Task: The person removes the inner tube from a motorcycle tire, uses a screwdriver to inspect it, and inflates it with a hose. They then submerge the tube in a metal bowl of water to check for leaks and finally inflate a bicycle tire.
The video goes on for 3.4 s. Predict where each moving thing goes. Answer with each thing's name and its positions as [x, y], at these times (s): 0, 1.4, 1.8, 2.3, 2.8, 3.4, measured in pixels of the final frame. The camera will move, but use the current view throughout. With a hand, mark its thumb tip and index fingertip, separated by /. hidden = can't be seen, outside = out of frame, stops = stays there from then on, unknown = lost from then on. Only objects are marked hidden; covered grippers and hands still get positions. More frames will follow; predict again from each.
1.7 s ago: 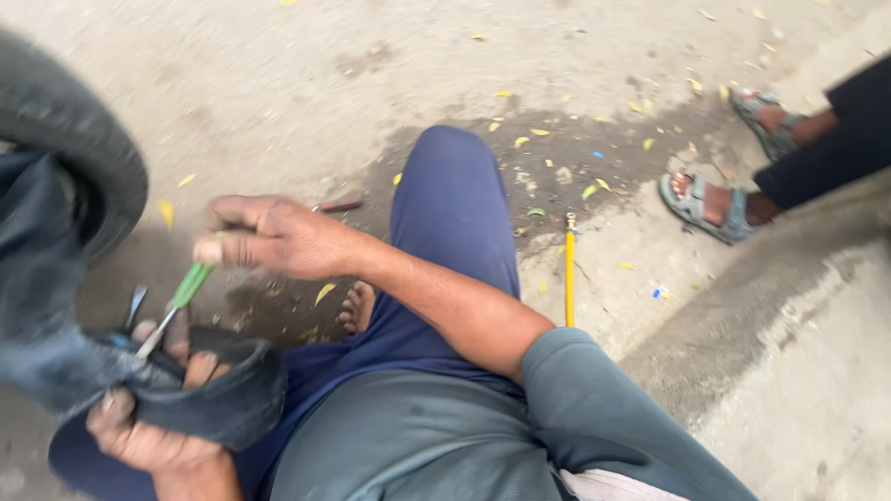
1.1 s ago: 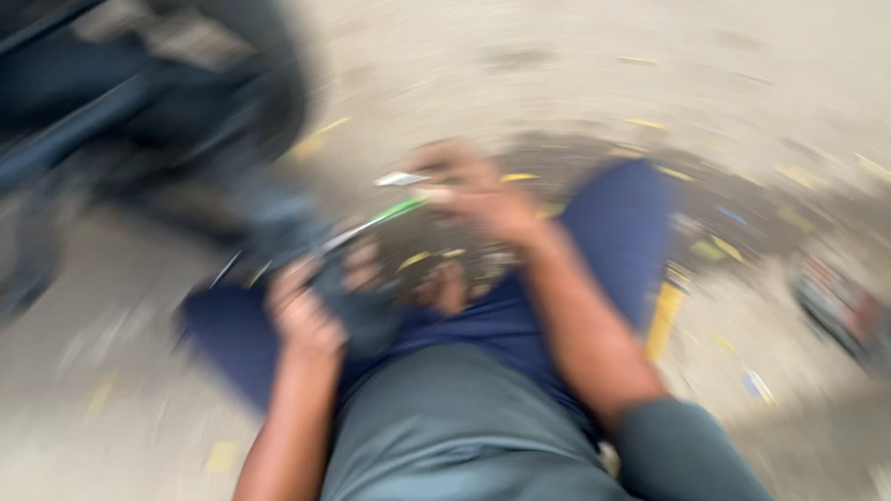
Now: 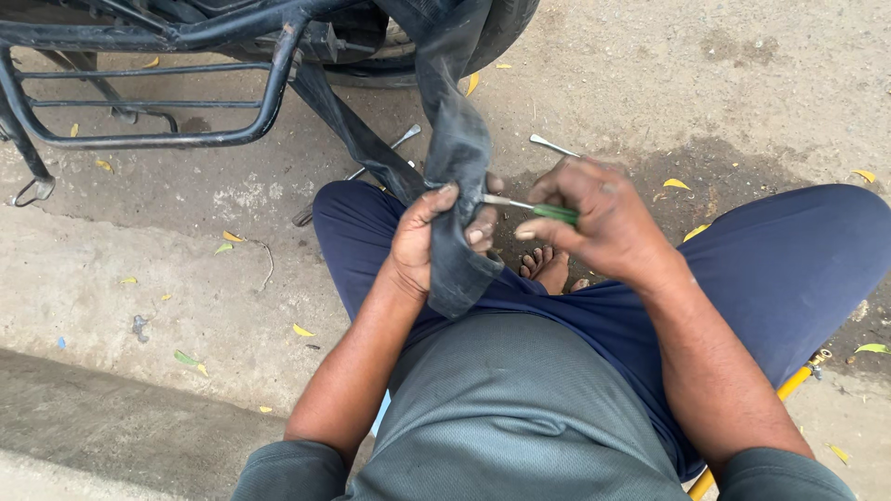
black rubber inner tube: [457, 160] [435, 155] [447, 154] [453, 162] [473, 161] [452, 141]
green-handled screwdriver: [540, 210] [492, 202] [497, 208] [488, 194] [503, 186] [492, 198]
left hand: [451, 188]/[497, 188] [432, 184]/[470, 190] [466, 206]/[424, 152] [450, 220]/[465, 207] [462, 218]/[476, 215] [447, 203]/[444, 197]
right hand: [526, 224]/[542, 203] [503, 213]/[497, 207] [501, 220]/[507, 213] [506, 202]/[517, 177] [514, 181]/[524, 164] [498, 205]/[513, 190]

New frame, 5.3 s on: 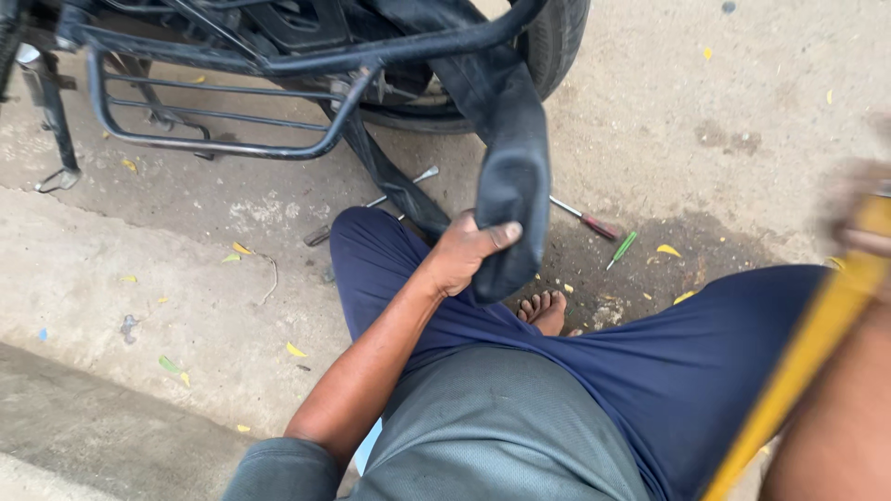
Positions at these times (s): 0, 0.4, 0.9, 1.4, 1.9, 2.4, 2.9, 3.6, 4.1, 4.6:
black rubber inner tube: [512, 174] [464, 152] [514, 176] [556, 160] [556, 154] [557, 149] [594, 158] [603, 134] [629, 165] [490, 203]
yellow air hose: [805, 355] [627, 338] [635, 380] [613, 362] [605, 349] [611, 360] [670, 331] [668, 309] [649, 334] [554, 317]
left hand: [516, 229]/[524, 224] [467, 186]/[481, 194] [517, 201]/[525, 203] [543, 207]/[537, 201] [546, 209]/[533, 202] [563, 220]/[544, 205] [577, 273]/[562, 215] [581, 286]/[564, 207] [566, 302]/[526, 260] [475, 351]/[414, 264]
right hand: [830, 154]/[796, 151] [556, 175]/[533, 192] [536, 204]/[524, 210] [549, 221]/[541, 239] [551, 222]/[541, 236] [556, 230]/[550, 239] [662, 155]/[641, 167] [629, 171]/[636, 154] [626, 169]/[665, 149] [520, 187]/[517, 183]

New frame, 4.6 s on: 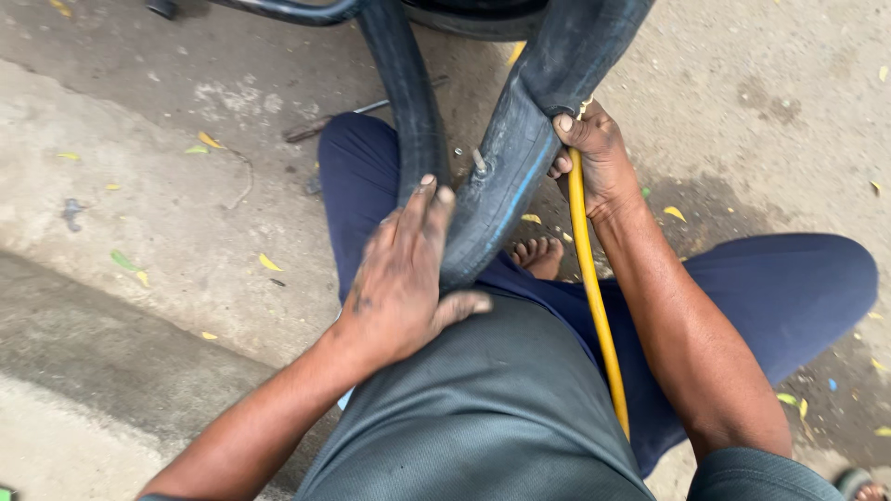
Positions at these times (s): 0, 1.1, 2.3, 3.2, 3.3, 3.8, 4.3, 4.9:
black rubber inner tube: [526, 132] [543, 135] [550, 131] [722, 96] [749, 82] [700, 60] outside outside
yellow air hose: [590, 278] [598, 284] [600, 291] [662, 318] [692, 303] [684, 251] [638, 189] [638, 189]
left hand: [485, 298]/[431, 192] [500, 122]/[492, 153] [498, 176]/[494, 157] [640, 298]/[611, 167] [654, 284]/[635, 166] [452, 94]/[446, 79] outside outside
right hand: [560, 119]/[553, 113] [560, 116]/[548, 110] [562, 118]/[549, 113] [770, 152]/[725, 124] [816, 160]/[770, 134] [724, 142]/[749, 123] [570, 52]/outside outside

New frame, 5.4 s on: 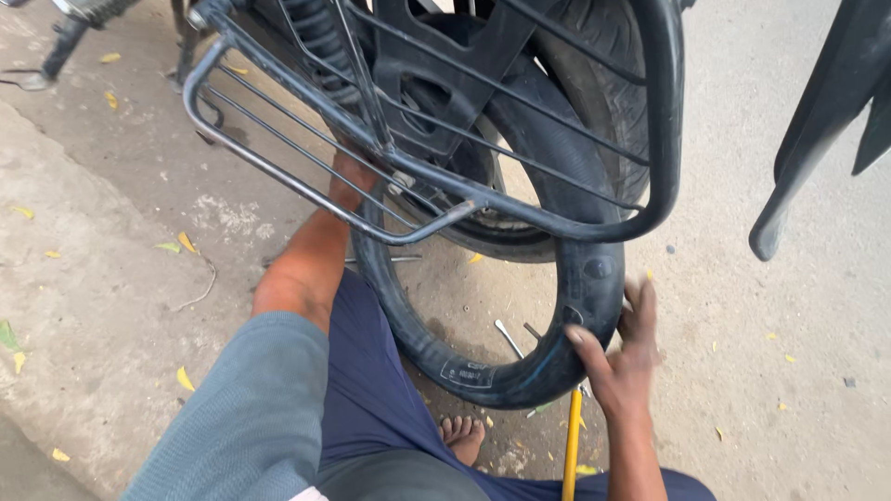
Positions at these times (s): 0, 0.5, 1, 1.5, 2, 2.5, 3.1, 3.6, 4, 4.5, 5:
black rubber inner tube: [590, 271] [560, 260] [596, 324] [596, 324] [596, 324] [572, 298] [569, 311] [573, 302] stops
yellow air hose: [572, 443] [572, 443] outside outside [517, 466] [529, 463] [536, 488] [551, 498] outside outside outside
left hand: [394, 146]/[381, 119] [380, 167]/[365, 145] [410, 295]/[405, 287] [553, 362]/[585, 350] [458, 282]/[468, 306] [505, 254]/[513, 289] [507, 267]/[504, 297] [511, 272]/[512, 296] [509, 275]/[514, 300] [508, 278]/[513, 301] [518, 278]/[515, 304]
right hand: [568, 327]/[642, 277] [550, 248]/[596, 185] [545, 389]/[547, 384] [580, 446]/[559, 408] [511, 379]/[514, 366] [550, 305]/[569, 261] [542, 305]/[563, 264] [541, 300]/[563, 265] [528, 294]/[559, 265] [528, 298]/[561, 265] [540, 300]/[570, 264]

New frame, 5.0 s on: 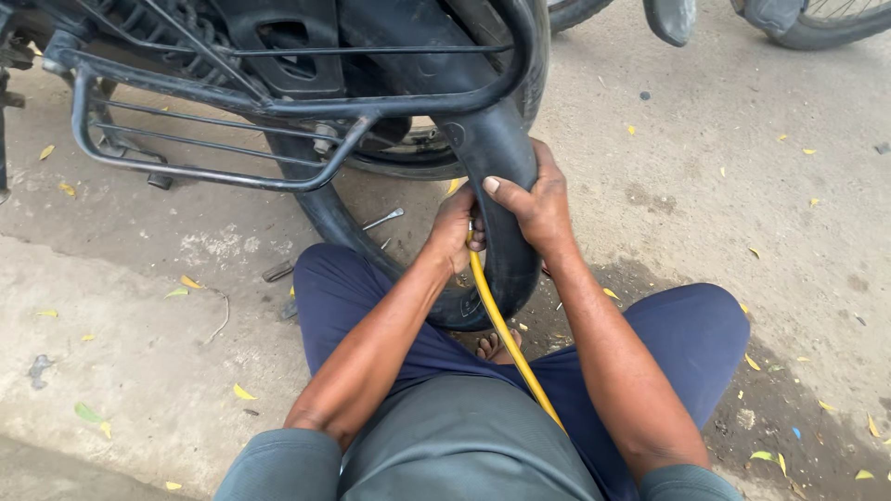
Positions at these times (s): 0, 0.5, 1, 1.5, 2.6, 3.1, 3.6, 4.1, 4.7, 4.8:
black rubber inner tube: [498, 160] [511, 170] [515, 166] [510, 171] [505, 170] [496, 176] [498, 168] [530, 167] [541, 147] [543, 146]
left hand: [476, 179]/[484, 204] [435, 196]/[451, 214] [445, 204]/[458, 198] [463, 191]/[474, 181] [464, 173]/[487, 168] [459, 186]/[474, 175] [462, 179]/[479, 171] [480, 164]/[499, 167] [493, 176]/[506, 181] [494, 172]/[508, 177]
right hand: [491, 185]/[513, 140] [497, 188]/[526, 139] [490, 226]/[559, 171] [488, 225]/[556, 173] [489, 223]/[553, 172] [488, 224]/[552, 179] [494, 217]/[556, 177] [519, 211]/[556, 153] [537, 206]/[558, 159] [537, 206]/[559, 162]

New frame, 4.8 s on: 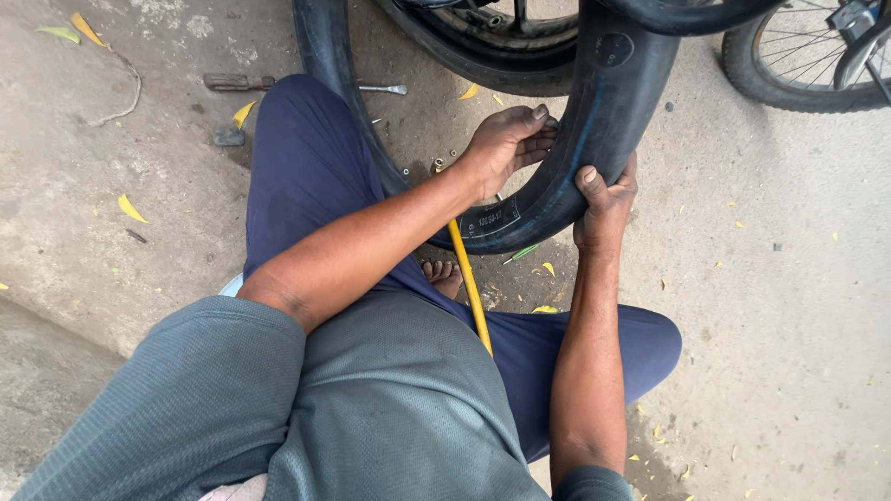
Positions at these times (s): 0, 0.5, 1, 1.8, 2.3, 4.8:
black rubber inner tube: [610, 111] [609, 106] [615, 119] [650, 154] [651, 189] [651, 189]
yellow air hose: [469, 283] [469, 283] [468, 279] [456, 322] [493, 369] [596, 471]
left hand: [544, 109]/[550, 121] [565, 94]/[555, 112] [462, 221]/[465, 182] [409, 257]/[416, 235] [448, 244]/[465, 205] unknown
right hand: [581, 171]/[607, 135] [582, 172]/[611, 136] [576, 199]/[593, 155] [581, 200]/[597, 170] [450, 280]/[464, 257] [725, 459]/[707, 449]

